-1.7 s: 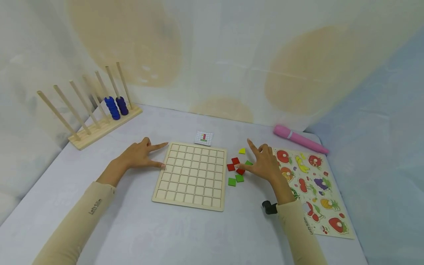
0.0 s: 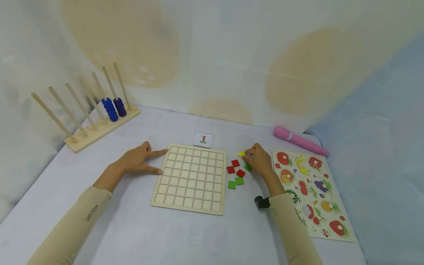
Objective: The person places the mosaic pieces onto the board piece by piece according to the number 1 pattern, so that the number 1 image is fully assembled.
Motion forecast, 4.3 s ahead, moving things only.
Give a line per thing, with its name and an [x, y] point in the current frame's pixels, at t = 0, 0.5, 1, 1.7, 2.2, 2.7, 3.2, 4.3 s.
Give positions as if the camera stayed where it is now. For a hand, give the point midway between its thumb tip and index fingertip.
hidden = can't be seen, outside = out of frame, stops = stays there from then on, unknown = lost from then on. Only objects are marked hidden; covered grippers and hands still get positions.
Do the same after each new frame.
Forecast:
yellow triangular mosaic tile: [242, 155] [235, 152] [222, 151] [199, 154] [189, 157] stops
right hand: [244, 155] [238, 153] [224, 153] [201, 156] [192, 158] [190, 160] [190, 159] [204, 156]

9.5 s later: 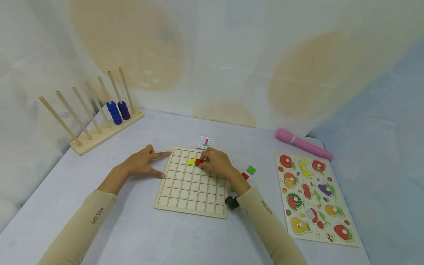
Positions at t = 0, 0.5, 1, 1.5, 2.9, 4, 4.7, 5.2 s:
red square mosaic tile: [233, 173] [233, 173] [233, 173] [233, 173] [233, 171] [211, 170] [200, 169] [197, 169]
right hand: [200, 164] [203, 163] [222, 164] [234, 170] [236, 173] [213, 172] [203, 171] [200, 171]

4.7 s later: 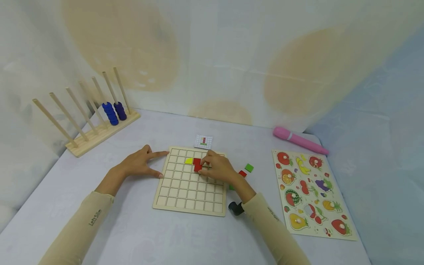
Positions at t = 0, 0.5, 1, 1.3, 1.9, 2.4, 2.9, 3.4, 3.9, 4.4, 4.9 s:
red square mosaic tile: [242, 174] [242, 174] [242, 174] [242, 174] hidden hidden [243, 173] [241, 172] [231, 170] [214, 170] [200, 171]
right hand: [201, 170] [198, 170] [199, 170] [210, 170] [228, 170] [241, 171] [242, 175] [241, 174] [230, 171] [213, 172] [201, 173]

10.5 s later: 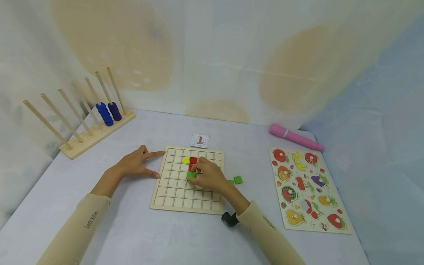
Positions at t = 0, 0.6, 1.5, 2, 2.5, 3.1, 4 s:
green square mosaic tile: [191, 174] [182, 182] stops
right hand: [191, 177] [183, 183] [186, 182] [210, 180] [225, 181] stops

